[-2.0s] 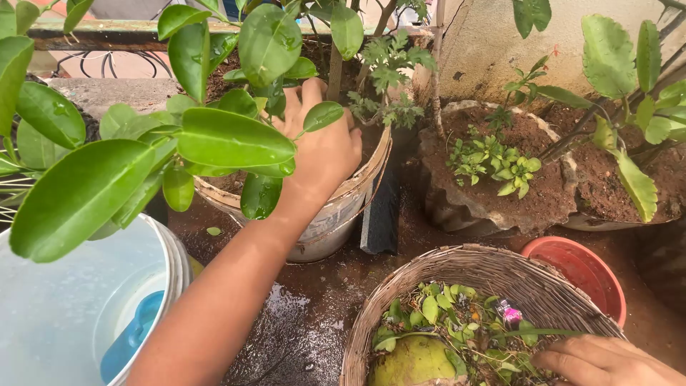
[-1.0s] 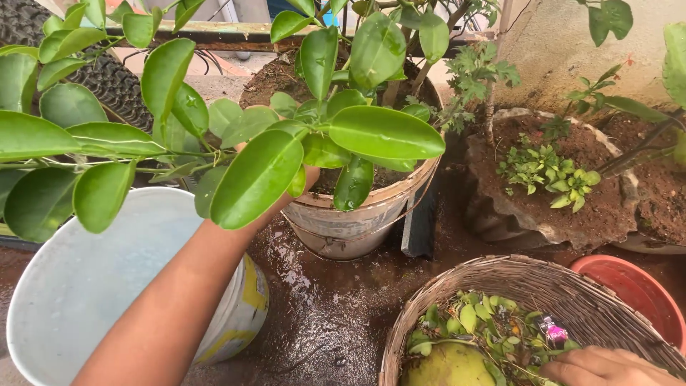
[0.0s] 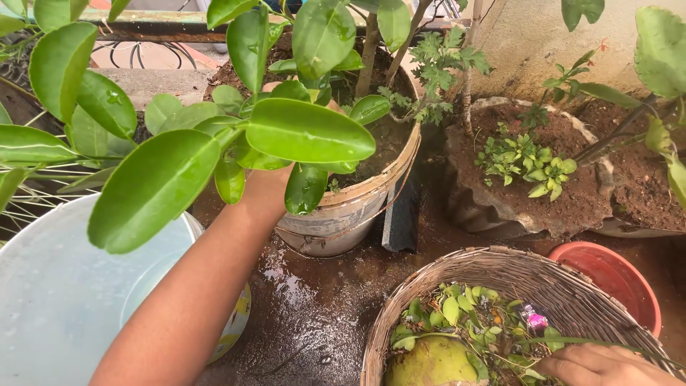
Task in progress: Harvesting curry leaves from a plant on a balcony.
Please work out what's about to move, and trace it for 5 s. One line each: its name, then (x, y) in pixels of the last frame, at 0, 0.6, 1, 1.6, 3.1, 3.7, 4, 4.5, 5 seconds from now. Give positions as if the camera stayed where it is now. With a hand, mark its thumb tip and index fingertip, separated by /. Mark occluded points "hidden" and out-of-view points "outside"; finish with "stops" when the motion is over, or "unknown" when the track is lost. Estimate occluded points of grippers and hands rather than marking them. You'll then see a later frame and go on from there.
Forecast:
left hand: (384, 183)/(382, 178) outside/(506, 351) (403, 238)/(403, 218) (345, 141)/(354, 127) (321, 137)/(316, 117) (319, 127)/(303, 106) (314, 126)/(310, 111) (308, 122)/(302, 106) (308, 123)/(295, 104)
right hand: outside/(545, 365) outside/(553, 382) (484, 317)/(471, 294) (416, 206)/(413, 197) (399, 164)/(388, 148) (379, 164)/(371, 145) (367, 158)/(368, 138) (395, 207)/(398, 204) (412, 249)/(401, 233)

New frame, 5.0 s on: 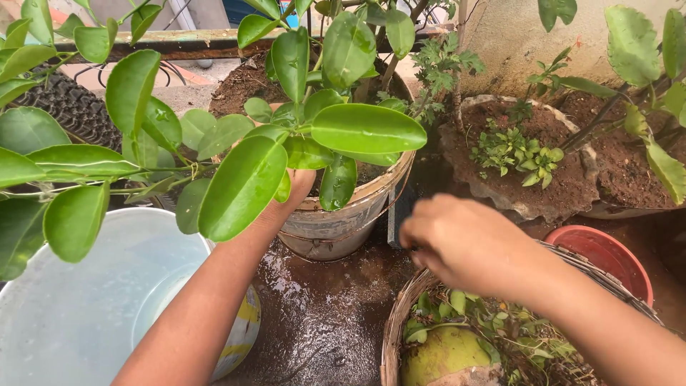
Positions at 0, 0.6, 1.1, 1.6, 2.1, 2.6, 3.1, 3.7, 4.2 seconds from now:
round wicker basket with green clippings and a coconut husk: (514, 330) (514, 330) (514, 330) (514, 330) (523, 362) outside outside outside outside
left hand: (313, 137)/(299, 118) (288, 138)/(289, 118) (346, 187)/(346, 169) (376, 306)/(358, 250) (380, 299)/(387, 264) outside/(524, 343) outside (569, 381)/(562, 370) outside
right hand: (422, 261)/(409, 245) (377, 151)/(370, 140) (532, 315)/(498, 296) (588, 343)/(583, 293) (609, 365)/(643, 348) unknown

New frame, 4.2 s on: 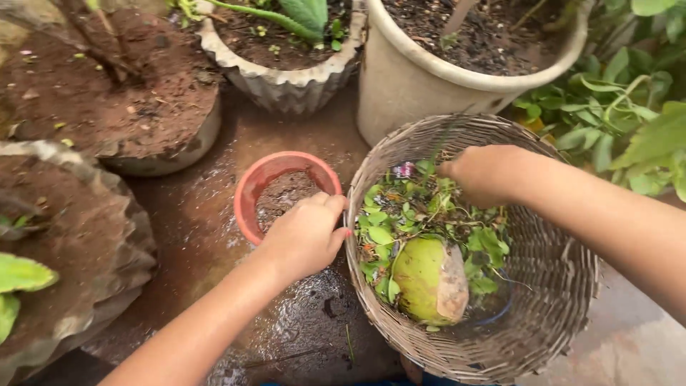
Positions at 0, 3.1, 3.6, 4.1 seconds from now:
round wicker basket with green clippings and a coconut husk: (472, 249) (534, 247) (512, 249) (510, 268)
left hand: (347, 235)/(340, 216) (322, 201)/(325, 189) (264, 196)/(267, 177) (200, 209)/(206, 190)
right hand: (479, 193)/(443, 175) (554, 154)/(573, 162) (490, 176)/(500, 175) (446, 194)/(451, 192)

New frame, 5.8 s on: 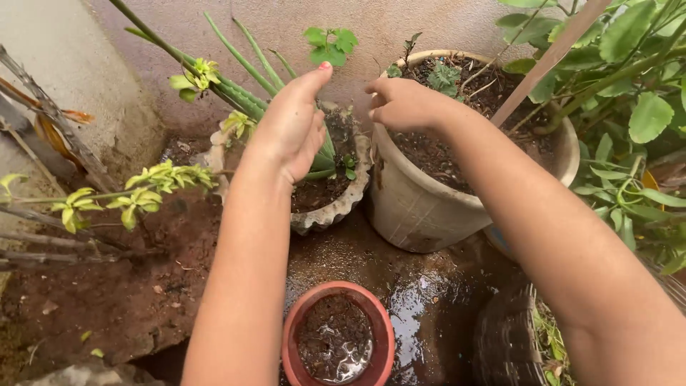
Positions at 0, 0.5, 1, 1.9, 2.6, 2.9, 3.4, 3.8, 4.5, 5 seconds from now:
left hand: (329, 66)/(312, 78) (322, 108)/(327, 103) (372, 157)/(376, 143) (368, 144)/(347, 131) (361, 147)/(342, 132) (360, 149)/(342, 134) (359, 149)/(343, 136) (361, 151)/(345, 136) (355, 151)/(353, 145) (356, 146)/(351, 144)
right hand: (374, 115)/(368, 89) (357, 121)/(352, 115) (367, 122)/(354, 119) (361, 128)/(357, 126) (366, 133)/(360, 131) (366, 136)/(358, 132) (365, 135)/(360, 129) (366, 134)/(359, 128) (364, 137)/(359, 133) (361, 134)/(354, 127)

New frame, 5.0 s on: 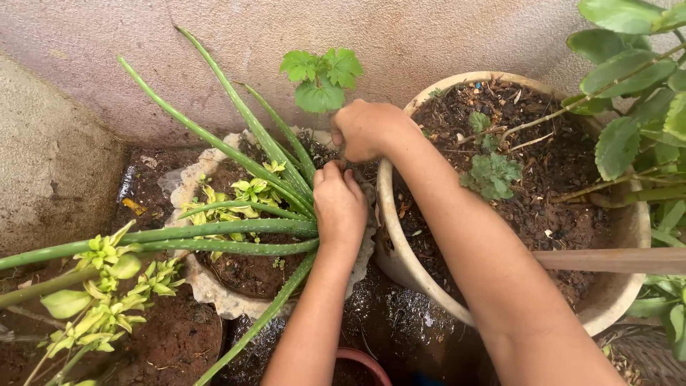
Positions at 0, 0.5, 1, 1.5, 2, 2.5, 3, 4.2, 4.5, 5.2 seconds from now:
left hand: (348, 174)/(341, 168) (349, 172)/(341, 168) (359, 170)/(349, 165) (369, 188)/(362, 189) (337, 172)/(337, 158) (334, 162)/(335, 156) (335, 158)/(341, 153) (353, 175)/(350, 174) stops
right hand: (355, 159)/(345, 145) (357, 159)/(343, 146) (361, 152)/(347, 143) (364, 144)/(352, 138) (362, 141)/(343, 135) (346, 149)/(334, 136) (358, 152)/(343, 145) (369, 162)/(355, 164) stops

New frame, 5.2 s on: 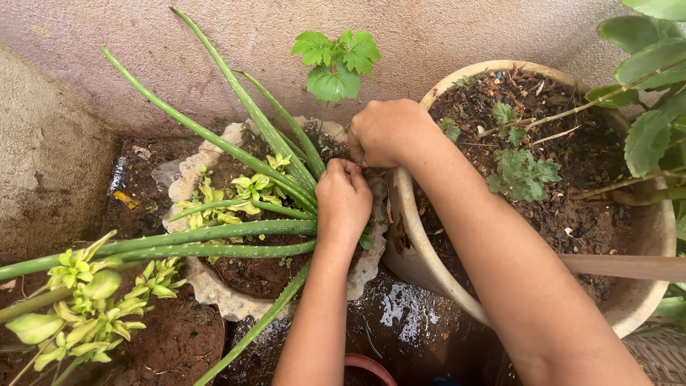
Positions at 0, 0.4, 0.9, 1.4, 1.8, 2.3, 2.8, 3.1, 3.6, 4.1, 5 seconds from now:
left hand: (355, 172)/(351, 171) (356, 173)/(353, 174) (326, 154)/(339, 155) (341, 159)/(346, 151) (362, 169)/(354, 162) (360, 171)/(355, 166) (352, 172)/(347, 166) (353, 173)/(349, 170) (352, 167)/(349, 168) (345, 149)/(348, 157) (363, 195)/(357, 200)
right hand: (371, 156)/(362, 160) (370, 161)/(362, 160) (375, 154)/(366, 156) (381, 158)/(356, 152) (379, 167)/(357, 155) (375, 165)/(364, 154) (375, 158)/(367, 149) (374, 157)/(372, 148) (364, 152)/(366, 144) (361, 153)/(359, 144) (375, 150)/(364, 143)

